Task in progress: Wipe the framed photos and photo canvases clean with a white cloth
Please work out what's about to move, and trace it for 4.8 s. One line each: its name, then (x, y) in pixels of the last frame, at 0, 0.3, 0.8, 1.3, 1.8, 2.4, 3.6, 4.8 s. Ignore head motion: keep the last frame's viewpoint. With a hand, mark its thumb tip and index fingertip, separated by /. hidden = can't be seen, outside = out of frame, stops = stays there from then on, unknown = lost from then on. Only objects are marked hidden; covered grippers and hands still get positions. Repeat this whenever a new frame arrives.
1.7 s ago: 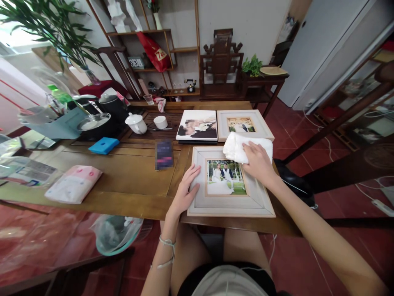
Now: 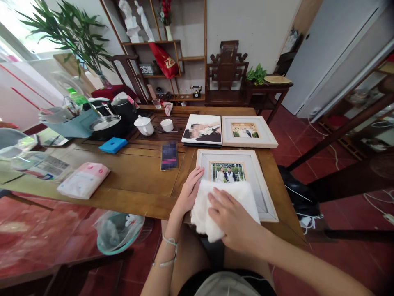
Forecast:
white cloth: (222, 209) (248, 182) (218, 160) (253, 173) (253, 159) (244, 192) (247, 163) (232, 218)
right hand: (223, 229)/(210, 213) (253, 199)/(238, 182) (222, 175)/(208, 165) (253, 191)/(239, 176) (253, 172)/(243, 159) (254, 207)/(232, 190) (252, 178)/(242, 166) (242, 239)/(219, 213)

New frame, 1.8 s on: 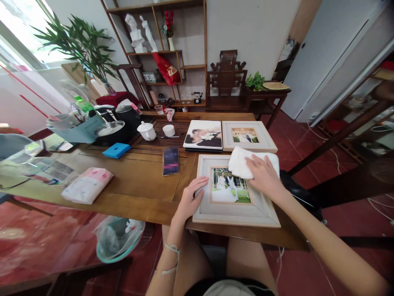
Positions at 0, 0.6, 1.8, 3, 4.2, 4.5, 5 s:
white cloth: (253, 164) (245, 197) (248, 168) (234, 223) (242, 164) (232, 182) (244, 203)
right hand: (253, 177)/(243, 164) (255, 212)/(234, 195) (253, 183)/(242, 170) (245, 245)/(221, 218) (240, 178)/(231, 165) (229, 197)/(220, 186) (252, 218)/(232, 208)

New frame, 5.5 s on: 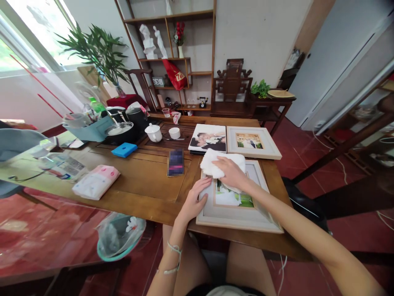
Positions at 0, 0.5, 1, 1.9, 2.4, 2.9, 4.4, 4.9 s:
white cloth: (222, 164) (258, 170) (244, 188) (251, 164) (240, 222) (246, 169) (251, 169) (260, 187)
right hand: (222, 175)/(212, 165) (257, 185)/(243, 174) (253, 200)/(238, 186) (250, 179)/(243, 168) (251, 241)/(228, 224) (244, 185)/(233, 174) (247, 182)/(238, 170) (267, 203)/(245, 186)

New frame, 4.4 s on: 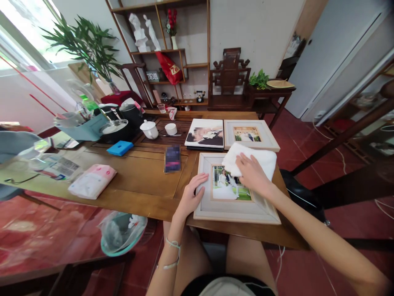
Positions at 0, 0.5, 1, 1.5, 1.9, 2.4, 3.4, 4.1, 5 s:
white cloth: (249, 162) (257, 180) (254, 191) (251, 162) (244, 208) (251, 162) (245, 176) (247, 156) (230, 189)
right hand: (245, 176)/(235, 163) (265, 196)/(242, 180) (264, 208)/(241, 193) (252, 175)/(243, 160) (262, 226)/(235, 206) (250, 175)/(241, 162) (248, 192)/(240, 180) (248, 169)/(240, 160) (231, 200)/(224, 196)

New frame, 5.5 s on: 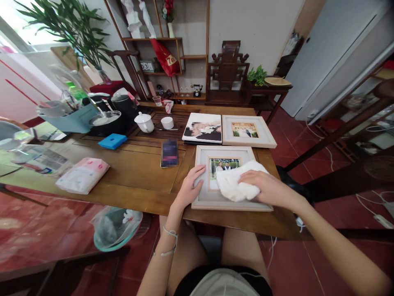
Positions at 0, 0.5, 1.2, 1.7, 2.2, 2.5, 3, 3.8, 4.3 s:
white cloth: (240, 181) (214, 154) (252, 158) (229, 172) (249, 158) (240, 198) (250, 146) (243, 169) (238, 186)
right hand: (253, 189)/(240, 190) (217, 166)/(206, 159) (250, 161)/(245, 149) (234, 189)/(218, 175) (249, 171)/(243, 159) (256, 210)/(233, 197) (247, 159)/(243, 148) (245, 181)/(232, 165) (243, 201)/(224, 182)

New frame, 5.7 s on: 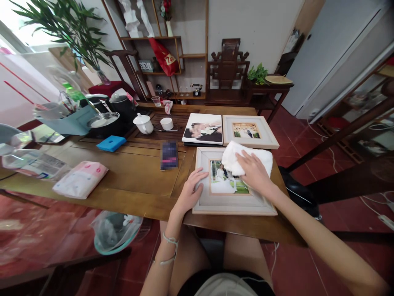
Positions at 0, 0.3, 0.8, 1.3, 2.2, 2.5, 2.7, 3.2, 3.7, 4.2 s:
white cloth: (246, 160) (242, 165) (240, 168) (239, 187) (234, 182) (266, 196) (250, 166) (224, 199) (258, 193) (212, 155)
left hand: (202, 183)/(211, 174) (202, 183)/(210, 174) (202, 183)/(210, 175) (202, 183)/(210, 174) (201, 183)/(209, 174) (201, 183)/(209, 174) (201, 183)/(209, 174) (201, 181)/(205, 168) (203, 184)/(210, 175) (202, 184)/(212, 177)
right hand: (244, 173)/(234, 158) (243, 180)/(230, 167) (245, 179)/(228, 166) (246, 200)/(224, 186) (244, 196)/(221, 187) (270, 189)/(249, 177) (250, 172)/(237, 158) (220, 221)/(206, 205) (258, 195)/(240, 191) (220, 167)/(207, 162)

